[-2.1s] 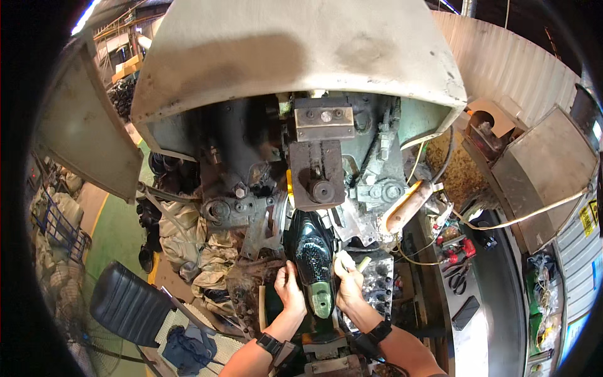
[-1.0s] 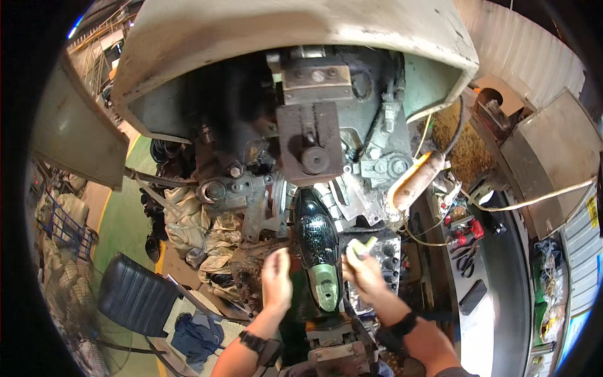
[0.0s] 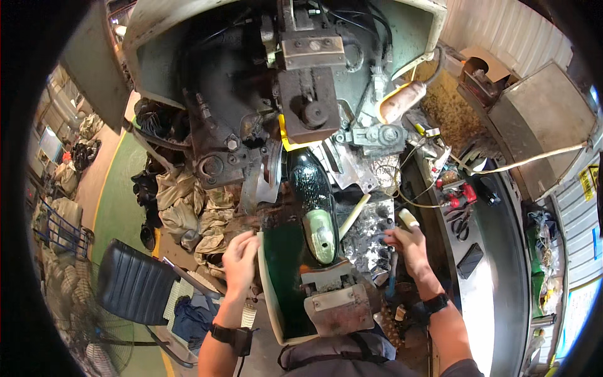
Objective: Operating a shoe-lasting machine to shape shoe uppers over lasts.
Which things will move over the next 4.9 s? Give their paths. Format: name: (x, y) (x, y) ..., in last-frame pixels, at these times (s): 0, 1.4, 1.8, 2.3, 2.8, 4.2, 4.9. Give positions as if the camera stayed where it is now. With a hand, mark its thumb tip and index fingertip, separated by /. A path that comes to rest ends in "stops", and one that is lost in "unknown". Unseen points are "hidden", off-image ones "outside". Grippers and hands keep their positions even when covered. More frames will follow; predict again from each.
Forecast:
black patent shoe on green last: (313, 203) (310, 202) (321, 208) (342, 203) (346, 203) (396, 337) outside
left hand: (255, 242)/(251, 233) (329, 229)/(296, 195) (342, 228)/(310, 200) (348, 224)/(320, 192) (352, 226)/(326, 193) (359, 311)/(386, 276) (466, 351)/(474, 333)
right hand: (398, 231)/(398, 227) (363, 235)/(364, 229) (377, 234)/(378, 226) (383, 235)/(381, 222) (387, 229)/(388, 218) (432, 332)/(411, 322) outside

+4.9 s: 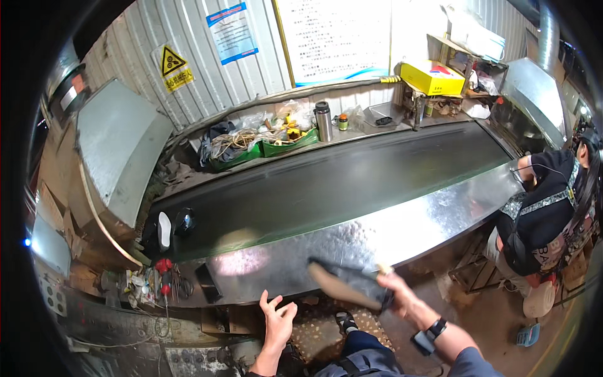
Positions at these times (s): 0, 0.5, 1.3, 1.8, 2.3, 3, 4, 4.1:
black patent shoe on green last: (349, 285) (408, 155) stops
black patent shoe upper: (185, 221) (185, 221) (196, 215) (273, 223) (313, 236) (330, 249) (302, 245) (302, 245)
green shoe last with white insole: (164, 231) (164, 231) (164, 231) hidden hidden (283, 255) (277, 242) (276, 240)
left hand: (289, 306)/(270, 292) (259, 307)/(267, 313) (203, 234)/(185, 218) (181, 223)/(175, 218) (196, 232)/(195, 222) (311, 288)/(318, 286) (277, 232)/(292, 237) (284, 242)/(297, 246)
right hand: (381, 277)/(374, 272) (325, 265)/(322, 255) (295, 263)/(297, 245) (284, 233)/(302, 229) (328, 252)/(335, 252) (362, 264)/(359, 260) (313, 285)/(322, 267) (311, 281)/(322, 263)

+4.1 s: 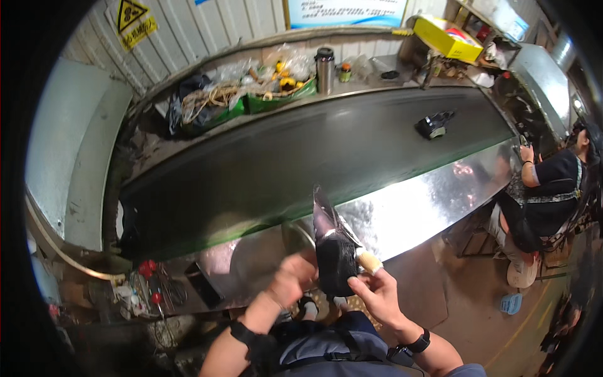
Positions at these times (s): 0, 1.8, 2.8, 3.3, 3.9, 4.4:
black patent shoe upper: (334, 247) hidden outside hidden outside outside
green shoe last with white insole: (298, 241) hidden outside outside outside outside
left hand: (310, 245)/(325, 246) (273, 230)/(271, 234) (180, 376)/(184, 376) outside outside outside
right hand: (348, 288)/(356, 262) (318, 299)/(326, 268) (230, 376)/(218, 362) outside outside outside

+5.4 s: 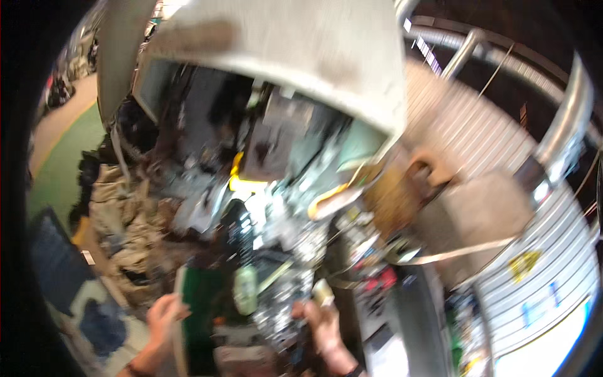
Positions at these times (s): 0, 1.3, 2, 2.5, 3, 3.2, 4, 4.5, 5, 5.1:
black patent shoe upper: (237, 236) hidden hidden hidden hidden hidden (283, 275) (337, 330) (367, 373) outside
green shoe last with white insole: (245, 286) hidden hidden hidden hidden hidden (274, 295) (332, 323) outside outside
left hand: (177, 302)/(181, 300) (370, 357)/(379, 345) (379, 340)/(386, 320) (380, 327)/(380, 314) (335, 286)/(332, 274) (270, 281)/(262, 265) (239, 287)/(208, 256) (284, 305)/(266, 287) (358, 359)/(359, 365) (373, 366)/(368, 371)
right hand: (309, 307)/(301, 309) outside outside outside outside outside outside outside outside/(410, 375) outside

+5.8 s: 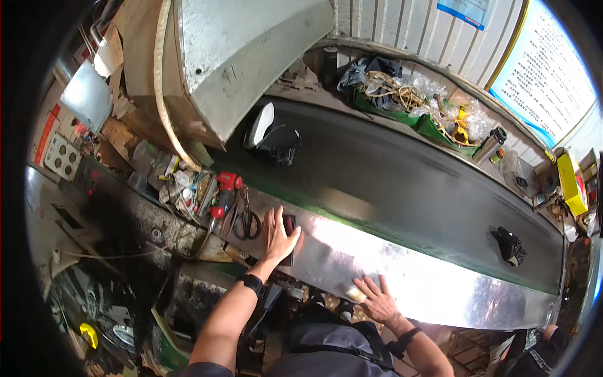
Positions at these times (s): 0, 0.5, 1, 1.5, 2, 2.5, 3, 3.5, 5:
black patent shoe upper: (279, 144) (316, 161) (395, 243) (417, 265) (373, 283) (370, 284) (363, 287) (216, 357) (129, 344)
green shoe last with white insole: (260, 125) (260, 125) (268, 129) (352, 220) (376, 315) (379, 317) (374, 318) outside (149, 367)
left hand: (297, 228)/(279, 205) (323, 166)/(324, 166) (261, 154)/(250, 136) (350, 260)/(362, 255) (370, 243)/(372, 252) (360, 246)/(354, 248) (363, 255)/(353, 249) (184, 318)/(183, 318) (148, 349)/(155, 349)
right hand: (360, 304)/(362, 284) (386, 252)/(403, 245) (405, 271)/(413, 265) (436, 294)/(424, 283) (372, 334)/(377, 325) (363, 325)/(391, 300) (365, 330)/(389, 299) (247, 335)/(245, 318) (143, 330)/(144, 327)

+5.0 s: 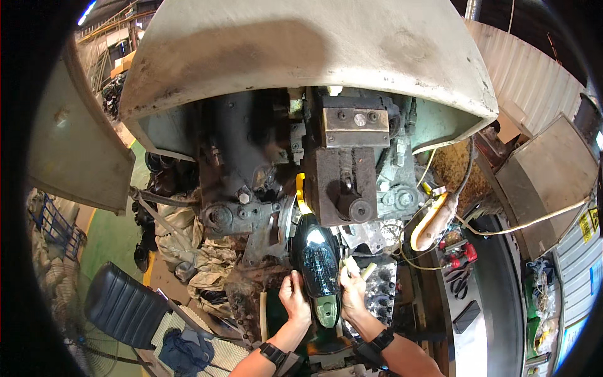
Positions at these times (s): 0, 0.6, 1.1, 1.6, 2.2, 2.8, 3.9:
left hand: (294, 272)/(303, 281) (295, 278)/(308, 280) (270, 312)/(263, 300) (342, 327)/(337, 312) (416, 348)/(416, 341) (431, 332)/(436, 326) (469, 329)/(468, 325)
right hand: (343, 267)/(341, 263) (342, 276)/(334, 270) (405, 296)/(404, 288) outside outside outside outside

